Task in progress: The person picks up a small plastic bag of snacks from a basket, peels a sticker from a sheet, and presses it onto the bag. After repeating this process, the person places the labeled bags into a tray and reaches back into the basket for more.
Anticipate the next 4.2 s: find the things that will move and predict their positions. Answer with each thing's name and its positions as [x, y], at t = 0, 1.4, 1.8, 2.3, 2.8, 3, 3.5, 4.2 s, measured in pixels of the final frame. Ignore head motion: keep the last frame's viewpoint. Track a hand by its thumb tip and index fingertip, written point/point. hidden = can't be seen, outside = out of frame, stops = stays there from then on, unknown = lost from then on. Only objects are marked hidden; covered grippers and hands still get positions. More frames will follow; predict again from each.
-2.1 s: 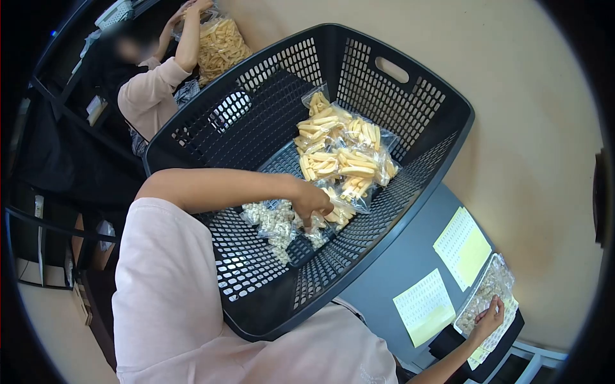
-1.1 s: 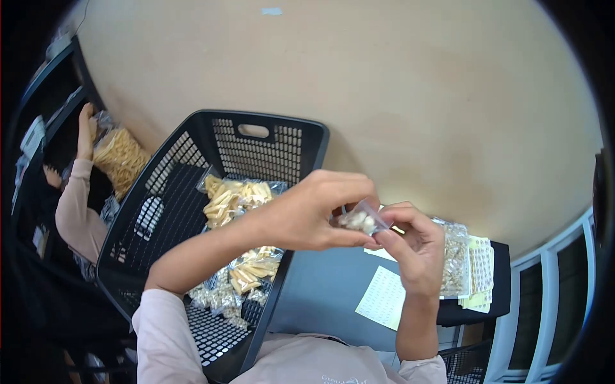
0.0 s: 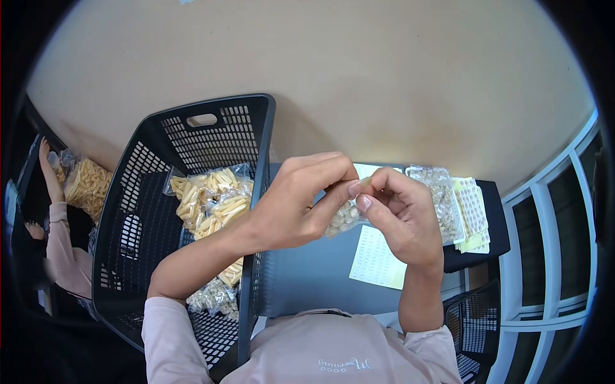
small clear bag of round white snacks: [344, 217] [378, 193] [369, 195] [362, 184] [349, 168] [342, 169] [338, 181] [349, 178]
yellow sheet of white label stickers: [380, 258] [380, 258] [380, 258] [380, 258] [388, 257] [390, 266] [406, 290] [402, 284]
left hand: [358, 186]/[346, 191] [375, 168]/[379, 171] [373, 172]/[375, 174] [358, 155]/[359, 165] [362, 155]/[362, 161] [362, 162]/[357, 172] [353, 154]/[344, 177] [359, 152]/[356, 180]
right hand: [361, 199]/[364, 202] [408, 180]/[397, 183] [392, 181]/[385, 184] [408, 194]/[403, 190] [409, 254]/[417, 247] [409, 267]/[419, 257] [414, 271]/[422, 262] [418, 267]/[421, 267]

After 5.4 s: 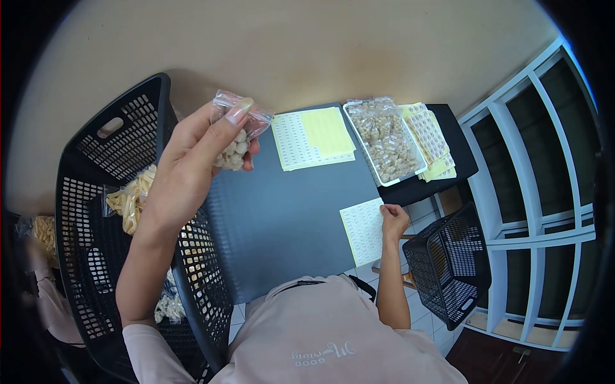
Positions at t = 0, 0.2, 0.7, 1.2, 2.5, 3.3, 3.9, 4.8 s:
small clear bag of round white snacks: [236, 134] [231, 132] [229, 119] [223, 107] [238, 130] [249, 142] [377, 108] hidden
yellow sheet of white label stickers: [368, 230] [365, 227] [341, 218] stops
small white label sticker: hidden hidden [348, 170] [239, 93] [252, 111] [259, 127] hidden hidden
left hand: [234, 112]/[258, 118] [228, 103]/[254, 114] [220, 91]/[249, 99] [208, 88]/[241, 77] [230, 108]/[240, 104] [251, 124]/[248, 126] [265, 136]/[265, 114] [81, 221]/[80, 210]
right hand: [383, 207]/[386, 207] [379, 208]/[382, 207] [349, 175]/[352, 172] [253, 100]/[256, 88] [262, 112]/[258, 105] [269, 130]/[275, 132] [380, 112]/[382, 106] [396, 124]/[401, 117]

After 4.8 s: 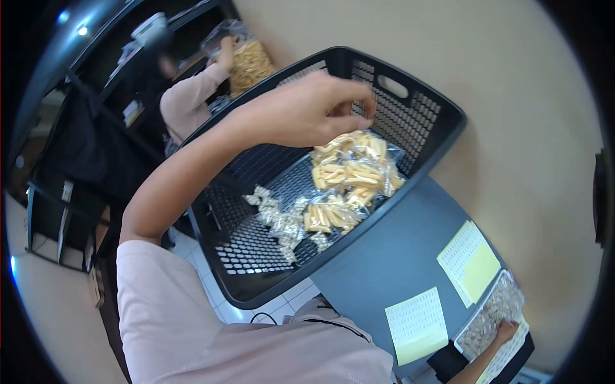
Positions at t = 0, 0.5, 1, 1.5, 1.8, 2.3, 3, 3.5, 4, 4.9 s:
small clear bag of round white snacks: [299, 206] [300, 205] [316, 175] [492, 168] [522, 229] [539, 256] [544, 282] [548, 282] [542, 295] [521, 313]
yellow sheet of white label stickers: [417, 325] [417, 325] [417, 325] [417, 325] [417, 325] [417, 325] [417, 325] [417, 325] [417, 325] [422, 349]
left hand: [361, 128]/[364, 120] [299, 203]/[301, 194] [322, 178]/[321, 169] [475, 157]/[468, 155] [506, 213]/[506, 198] [548, 237]/[538, 231] [545, 263]/[543, 263] [542, 262]/[541, 263] [549, 268]/[541, 275] [523, 295]/[516, 295]
right hand: [505, 320]/[512, 320] [513, 337]/[508, 338] [495, 345]/[487, 345] [493, 253]/[496, 244] [525, 240]/[522, 236] [531, 264]/[530, 265] [555, 276]/[551, 270] [585, 262]/[577, 235] [530, 331]/[512, 326] [439, 350]/[446, 351]

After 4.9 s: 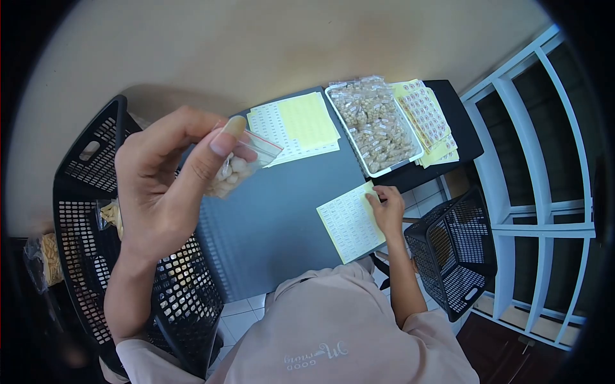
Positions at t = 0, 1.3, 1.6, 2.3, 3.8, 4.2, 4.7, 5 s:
small clear bag of round white snacks: [235, 165] [214, 109] [206, 105] [195, 111] [231, 133] [236, 141] [284, 156] [401, 116]
yellow sheet of white label stickers: [354, 222] [316, 209] stops
small white label sticker: hidden [322, 160] [236, 86] [211, 79] [237, 110] [245, 115] [290, 147] hidden
left hand: [230, 135]/[241, 141] [186, 90]/[214, 82] [176, 87]/[202, 76] [173, 94]/[200, 77] [218, 125]/[230, 109] [221, 127]/[232, 116] [248, 156]/[258, 147] [251, 173]/[261, 162]
right hand: [368, 199]/[375, 190] [324, 167]/[328, 163] [253, 93]/[254, 76] [216, 86]/[226, 77] [247, 107]/[247, 102] [262, 112]/[255, 109] [301, 157]/[297, 145] [398, 110]/[398, 107]

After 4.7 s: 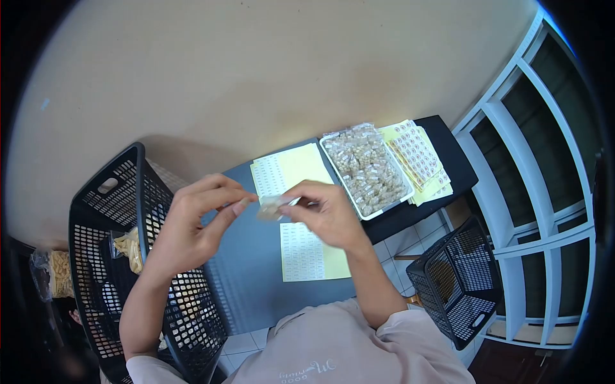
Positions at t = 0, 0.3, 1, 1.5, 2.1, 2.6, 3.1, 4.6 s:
small clear bag of round white snacks: [275, 207] [386, 161] [382, 152] hidden hidden hidden hidden hidden
left hand: [243, 209]/[251, 202] [245, 222]/[252, 213] [256, 266]/[257, 249] [162, 232]/[157, 221] [142, 313]/[143, 312] [183, 345]/[187, 332] [182, 340]/[185, 334] [110, 272]/[109, 260]
right hand: [288, 208]/[285, 198] [382, 156]/[383, 152] [391, 149]/[385, 144] [391, 148]/[391, 140] [400, 152]/[408, 149] [405, 176]/[411, 175] [403, 195]/[403, 195] [203, 201]/[221, 218]

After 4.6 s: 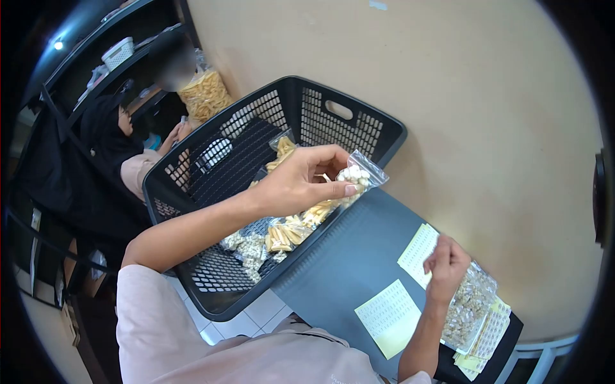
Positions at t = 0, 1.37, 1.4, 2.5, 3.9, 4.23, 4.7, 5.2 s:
small clear bag of round white snacks: [357, 179] [419, 217] [419, 215] [441, 200] [486, 243] [472, 253] [469, 256] [468, 259]
yellow sheet of white label stickers: [390, 319] [390, 319] [390, 319] [390, 319] [390, 319] [396, 342] stops
left hand: [357, 191]/[356, 180] [428, 193]/[427, 200] [429, 191]/[427, 199] [456, 173]/[450, 182] [508, 228]/[493, 233] [494, 240]/[476, 244] [489, 244]/[473, 247] [486, 249]/[472, 252]
right hand: [441, 237]/[434, 257] [444, 215]/[439, 216] [445, 215]/[441, 217] [462, 200]/[457, 205] [432, 309]/[431, 317] [418, 342]/[429, 341] [423, 337]/[428, 338] [424, 337]/[428, 337]

